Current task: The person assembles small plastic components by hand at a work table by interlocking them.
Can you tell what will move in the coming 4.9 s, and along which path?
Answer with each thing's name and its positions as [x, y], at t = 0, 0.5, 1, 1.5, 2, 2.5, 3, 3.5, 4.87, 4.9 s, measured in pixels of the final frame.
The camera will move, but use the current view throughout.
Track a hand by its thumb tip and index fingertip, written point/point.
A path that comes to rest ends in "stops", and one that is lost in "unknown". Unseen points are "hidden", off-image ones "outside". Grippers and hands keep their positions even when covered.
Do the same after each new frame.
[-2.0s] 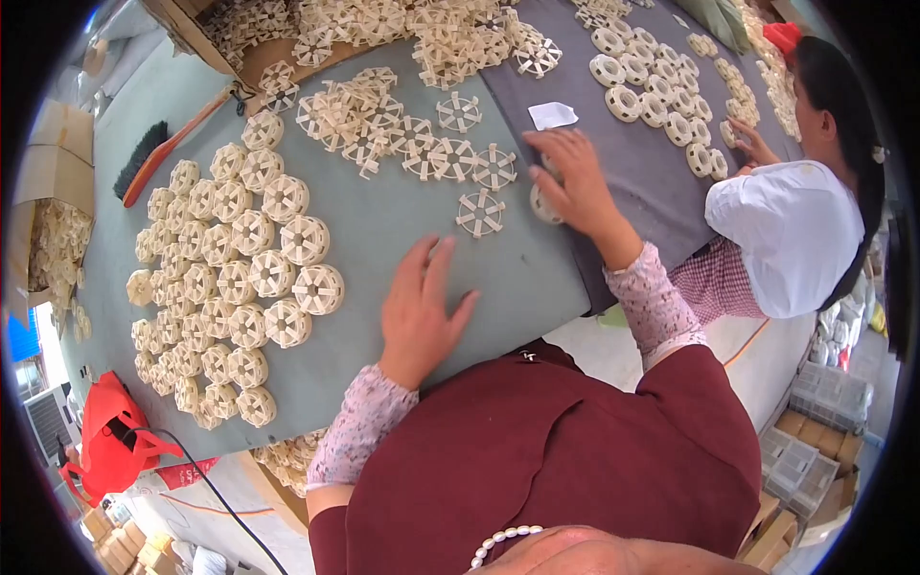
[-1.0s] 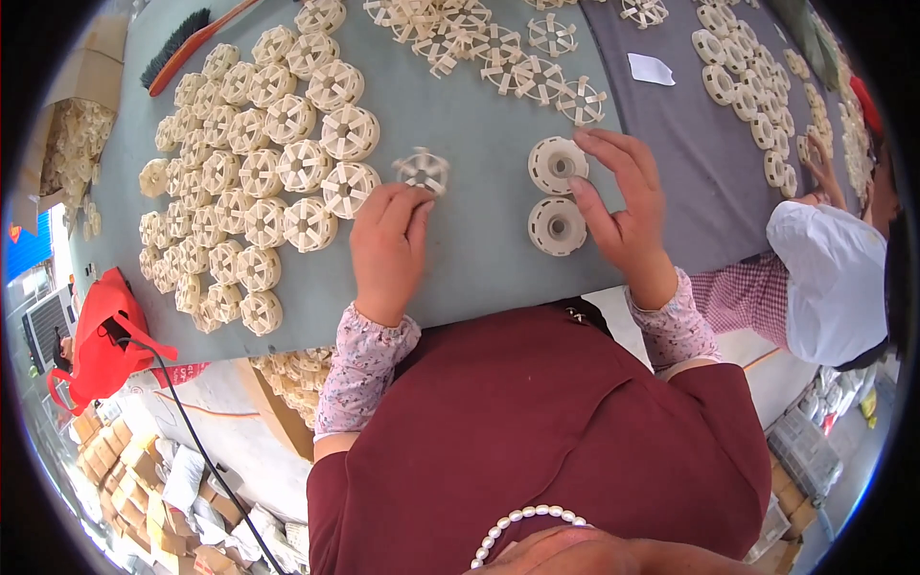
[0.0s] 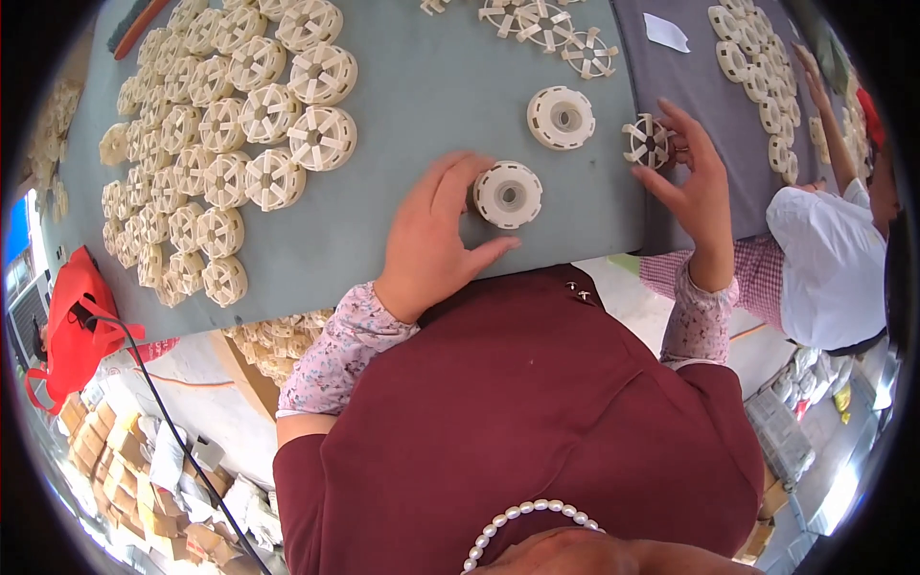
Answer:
cream spoked plastic cap: [647, 142] [505, 197] [467, 182] [384, 105] stops
round slotted plastic base: [507, 194] [505, 200] [466, 185] [384, 108] stops
round slotted plastic base: [561, 118] [561, 118] [561, 118] [561, 118] [515, 131] [439, 191] [436, 200] [438, 199] [363, 180] [359, 182]
round slotted plastic base: hidden hidden hidden hidden [602, 169] [543, 178] stops
round slotted plastic base: hidden hidden hidden hidden [616, 110] [534, 105] stops
round slotted plastic base: hidden hidden hidden hidden [666, 108] [635, 97] [597, 86] stops
cream spoked plastic cap: hidden hidden hidden hidden hidden hidden [583, 14] [540, 82] [363, 179] [359, 181]
left hand: [508, 232]/[492, 163] [492, 223]/[490, 165] [465, 220]/[446, 147] [467, 194]/[458, 141] [529, 166]/[521, 93] [456, 217]/[428, 150] [454, 243]/[416, 158] [453, 228]/[434, 176] [398, 211]/[352, 162] [382, 200]/[323, 159]
right hand: [637, 168]/[657, 109] [518, 234]/[508, 168] [541, 208]/[555, 135] [708, 16]/[731, 16] [600, 171]/[601, 103] [571, 154]/[553, 82] [574, 39]/outside [542, 116]/[534, 43] [517, 70]/[522, 17] [524, 58]/[531, 7]

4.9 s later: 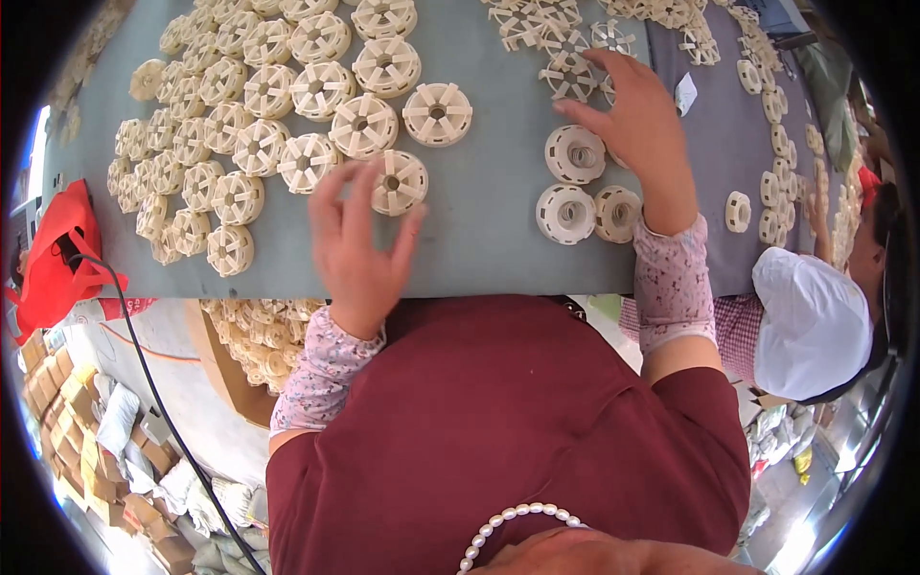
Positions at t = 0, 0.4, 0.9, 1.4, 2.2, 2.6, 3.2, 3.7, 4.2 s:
round slotted plastic base: [395, 183] [395, 183] [395, 183] [395, 183] [395, 183] [395, 183] [348, 181] [337, 201] [337, 201]
round slotted plastic base: [566, 213] [565, 206] [488, 216] [483, 220] [483, 225] [479, 226] [438, 179] [433, 171] [433, 171]
round slotted plastic base: [575, 154] [575, 154] [575, 154] [575, 154] [575, 154] [575, 154] [575, 154] [583, 146] [510, 223]
cream spoked plastic cap: [395, 181] [395, 181] [395, 181] [395, 181] [395, 181] [395, 181] [346, 179] [336, 201] [336, 201]
cream spoked plastic cap: [572, 78] [609, 83] [665, 90] [543, 198] [545, 207] [482, 224] [438, 177] [433, 170] [433, 170]
cream spoked plastic cap: hidden hidden hidden hidden hidden hidden [653, 97] [677, 139] [620, 180]
left hand: [411, 203]/[368, 150] [559, 248]/[560, 189] [480, 253]/[489, 189] [483, 254]/[487, 192] [477, 249]/[494, 217] [473, 254]/[469, 188] [424, 213]/[404, 158] [570, 177]/[574, 122] [508, 268]/[517, 192]
right hand: [566, 101]/[583, 56] [604, 109]/[618, 52] [667, 109]/[687, 52] [542, 235]/[545, 158] [549, 243]/[544, 177] [508, 255]/[480, 203] [630, 104]/[641, 76] [679, 141]/[685, 110] [616, 208]/[624, 150]

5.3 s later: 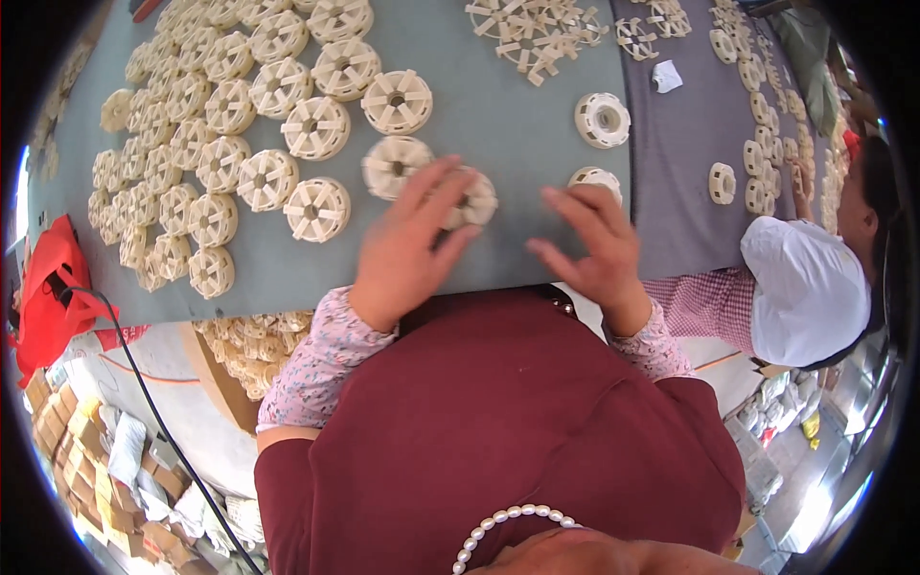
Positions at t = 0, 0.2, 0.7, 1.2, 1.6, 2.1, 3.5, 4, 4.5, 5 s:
round slotted plastic base: [397, 168] [327, 155] stops
round slotted plastic base: [467, 200] [411, 152] [372, 201] stops
round slotted plastic base: [595, 188] [583, 200] [512, 207] [511, 201] [498, 209] [491, 207] [385, 128] stops
round slotted plastic base: [602, 119] [602, 119] [602, 119] [602, 119] [602, 119] [602, 119] [602, 119] [520, 184] [510, 181] [508, 183]
cream spoked plastic cap: [395, 167] [326, 154] stops
cream spoked plastic cap: [467, 198] [410, 151] [371, 201] stops
cream spoked plastic cap: hidden hidden [607, 60] [595, 58] [573, 148] [532, 205] [383, 127] stops
cream spoked plastic cap: hidden hidden hidden hidden hidden hidden [615, 72] [618, 133] [575, 133] [575, 133]
cream spoked plastic cap: hidden hidden hidden hidden hidden hidden hidden [637, 95] [617, 141] [617, 141]
left hand: [467, 230]/[473, 174] [394, 183]/[380, 139] [512, 244]/[519, 180] [510, 236]/[518, 173] [500, 248]/[507, 178] [488, 235]/[485, 183] [502, 241]/[498, 162] [518, 208]/[523, 176] [518, 220]/[511, 145] [516, 221]/[516, 152]
right hand: [534, 244]/[550, 185] [568, 208]/[597, 170] [601, 73]/[609, 44] [580, 72]/[592, 31] [576, 179]/[581, 113] [547, 233]/[534, 173] [597, 83]/[614, 41] [605, 121]/[639, 70] [528, 201]/[527, 174] [534, 205]/[531, 187]

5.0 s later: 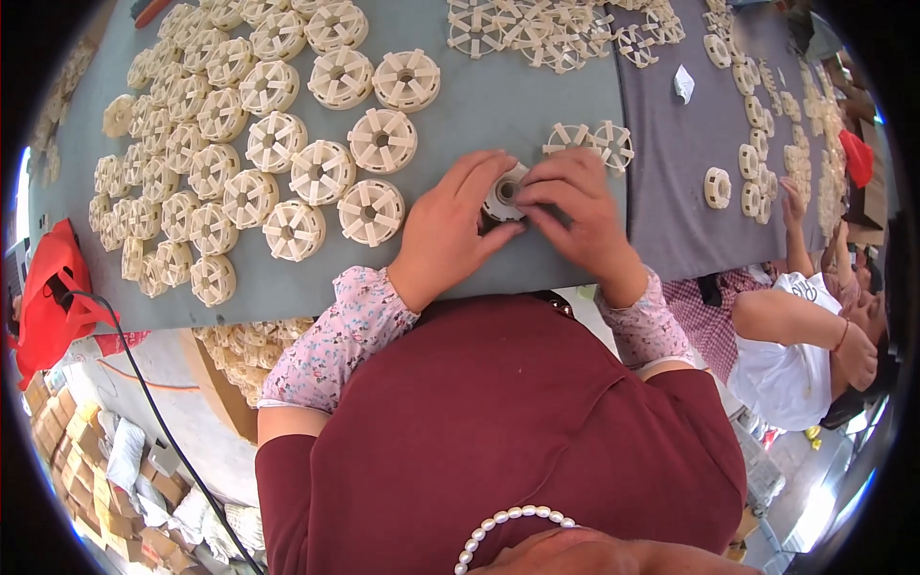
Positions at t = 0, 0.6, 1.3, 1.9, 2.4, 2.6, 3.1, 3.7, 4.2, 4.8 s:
round slotted plastic base: [382, 139] [382, 139] [382, 139] [344, 133] stops
round slotted plastic base: [505, 191] [502, 200] [498, 202] [435, 133] [412, 129] stops
round slotted plastic base: [717, 187] [717, 187] [717, 187] [717, 187] [645, 172] [572, 181] [557, 179] [513, 201] [511, 207] [516, 199]
cream spoked plastic cap: [381, 138] [381, 138] [381, 138] [342, 132] stops
cream spoked plastic cap: [569, 142] [570, 136] [499, 201] [430, 132] [413, 127] stops
cream spoked plastic cap: [611, 145] [611, 145] [611, 145] [611, 145] [593, 175] [524, 139] [622, 149] [608, 152] [564, 194] [580, 158]
left hand: [513, 229]/[513, 160] [500, 224]/[511, 187] [493, 217]/[498, 158] [426, 179]/[408, 121] [552, 186]/[572, 146] [500, 157]/[494, 127] [560, 210]/[550, 149] [506, 234]/[514, 187] [513, 256]/[511, 182] [509, 236]/[502, 176]
right hand: [531, 213]/[528, 195] [572, 166]/[583, 109] [504, 241]/[505, 177] [620, 181]/[644, 142] [634, 174]/[661, 144] [557, 192]/[577, 142] [590, 195]/[614, 142] [612, 188]/[613, 130] [557, 230]/[569, 171] [577, 192]/[588, 134]

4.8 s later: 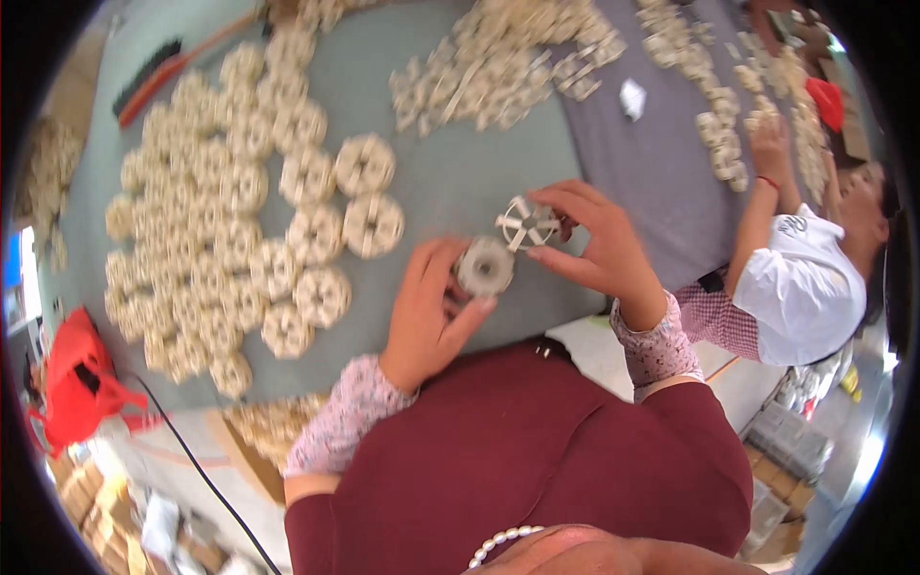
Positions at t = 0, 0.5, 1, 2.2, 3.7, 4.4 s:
round slotted plastic base: [484, 266] [480, 271] [481, 274] [480, 271] [389, 251] [387, 251]
round slotted plastic base: hidden hidden hidden hidden [648, 193] [538, 228]
round slotted plastic base: hidden hidden hidden hidden [645, 149] [636, 132]
cream spoked plastic cap: [526, 224] outside hidden hidden hidden hidden
cream spoked plastic cap: [578, 78] [578, 78] [568, 136] [479, 270] [388, 251] [386, 251]
left hand: [485, 299]/[470, 245] [478, 299]/[457, 248] [490, 317]/[468, 249] [482, 294]/[468, 241] [409, 296]/[404, 269] [463, 303]/[464, 267]
right hand: [541, 246]/[541, 189] outside [568, 163]/[571, 142] [501, 296]/[489, 247] [625, 191]/[642, 161] [531, 235]/[524, 200]

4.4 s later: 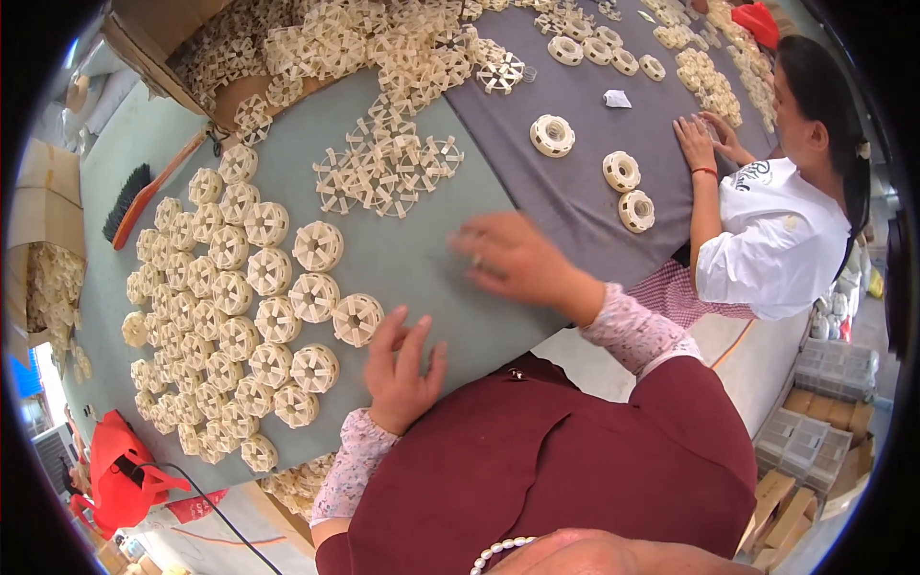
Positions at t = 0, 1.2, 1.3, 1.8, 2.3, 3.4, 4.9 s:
round slotted plastic base: [482, 259] [454, 298] [455, 300] [439, 334] stops
round slotted plastic base: [621, 170] [621, 170] [599, 175] [455, 240] stops
round slotted plastic base: [637, 211] [637, 211] [617, 213] [498, 262] stops
cream spoked plastic cap: hidden hidden hidden hidden hidden [490, 154] [468, 299]
small metal coil spring: hidden hidden hidden [485, 205] [462, 240] [448, 245] [448, 245]
left hand: [436, 346]/[421, 315] [461, 323]/[450, 276] [460, 325]/[451, 280] [448, 360]/[430, 315] [450, 361]/[434, 317] [447, 350]/[434, 326] [440, 353]/[428, 331]
right hand: [479, 267]/[460, 239] [647, 154]/[645, 142] [615, 169]/[612, 158] [492, 220]/[481, 193] [478, 250]/[465, 230] [496, 183]/[490, 135] [486, 325]/[461, 274]

